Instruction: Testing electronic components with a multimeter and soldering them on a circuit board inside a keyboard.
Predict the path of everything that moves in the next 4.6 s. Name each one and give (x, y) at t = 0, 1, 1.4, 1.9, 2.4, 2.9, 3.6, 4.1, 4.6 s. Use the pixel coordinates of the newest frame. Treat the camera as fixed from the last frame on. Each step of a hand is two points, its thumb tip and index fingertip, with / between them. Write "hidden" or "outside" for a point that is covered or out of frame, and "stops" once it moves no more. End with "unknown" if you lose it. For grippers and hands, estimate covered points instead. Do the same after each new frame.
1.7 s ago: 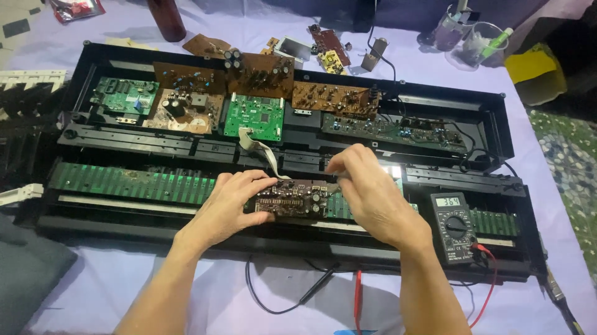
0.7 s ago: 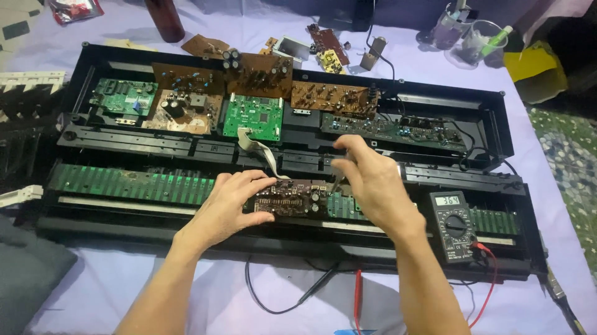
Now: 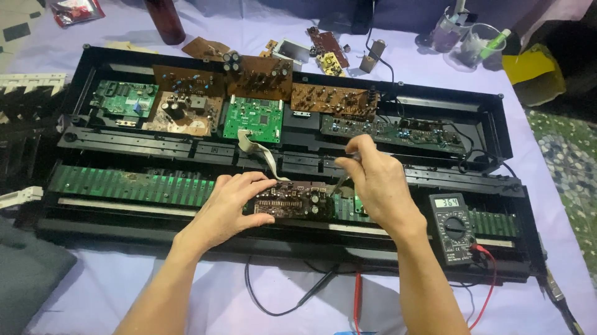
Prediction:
slim metal screwdriver: (344, 175) (342, 175) (338, 181) (340, 177) (339, 179) (334, 177) (393, 163) (424, 204) (422, 209)
right hand: (340, 161)/(346, 151) (337, 171)/(336, 157) (339, 180)/(325, 166) (339, 172)/(329, 150) (333, 170)/(325, 154) (328, 171)/(324, 157) (382, 153)/(377, 154) (476, 175)/(452, 179) (480, 182)/(450, 193)

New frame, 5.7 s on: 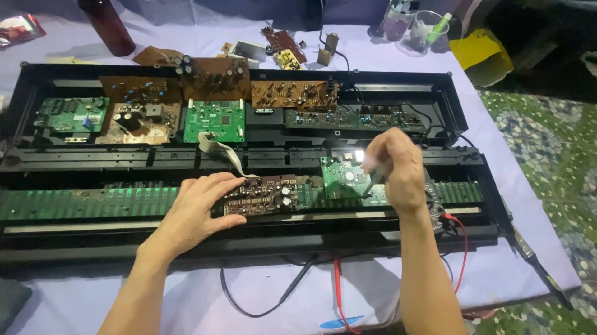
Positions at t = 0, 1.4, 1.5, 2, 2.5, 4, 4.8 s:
right hand: (395, 130)/(373, 162) (383, 151)/(376, 149) (382, 151)/(379, 146) (383, 151)/(382, 138) (377, 159)/(380, 137) (382, 162)/(386, 141) (371, 169)/(371, 157)

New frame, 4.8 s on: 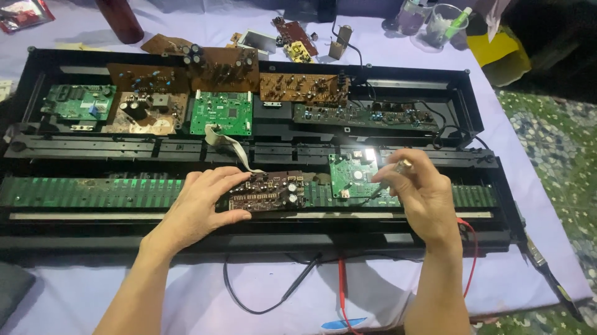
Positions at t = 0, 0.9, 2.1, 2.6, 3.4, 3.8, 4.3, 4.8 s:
slim metal screwdriver: (386, 183) (356, 163) (346, 186) (331, 184) (332, 174) (341, 172) (337, 177) (338, 176)
right hand: (385, 170)/(385, 157) (354, 135)/(352, 137) (362, 138)/(345, 161) (319, 147)/(322, 179) (339, 124)/(328, 152) (345, 129)/(332, 127) (344, 124)/(328, 135) (355, 120)/(335, 139)

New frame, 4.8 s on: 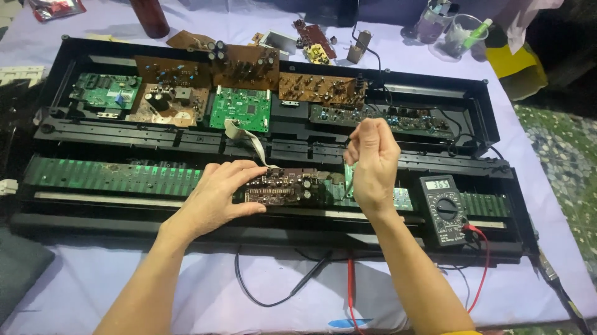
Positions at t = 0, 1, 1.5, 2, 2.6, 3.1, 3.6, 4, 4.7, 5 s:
right hand: (374, 121)/(353, 139) (331, 142)/(343, 145) (353, 178)/(333, 163) (349, 163)/(352, 153) (354, 161)/(355, 154) (349, 168)/(344, 165) (361, 174)/(340, 156) (344, 163)/(350, 160) (349, 166)/(350, 166) (358, 167)/(357, 168)

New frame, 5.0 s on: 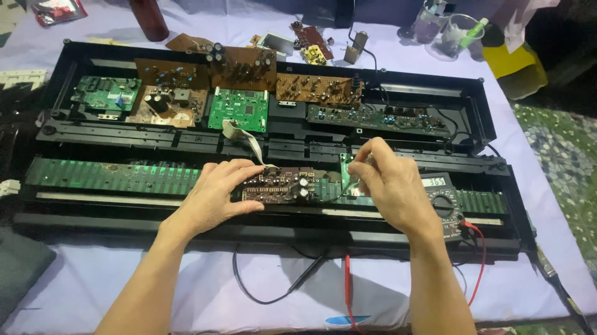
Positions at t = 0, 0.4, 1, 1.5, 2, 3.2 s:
slim metal screwdriver: (356, 177) (353, 176) (409, 166) (400, 173) (397, 177) (395, 190)
right hand: (354, 164)/(353, 166) (345, 161)/(346, 163) (425, 136)/(413, 144) (408, 142)/(399, 150) (407, 145)/(393, 161) (418, 147)/(408, 163)

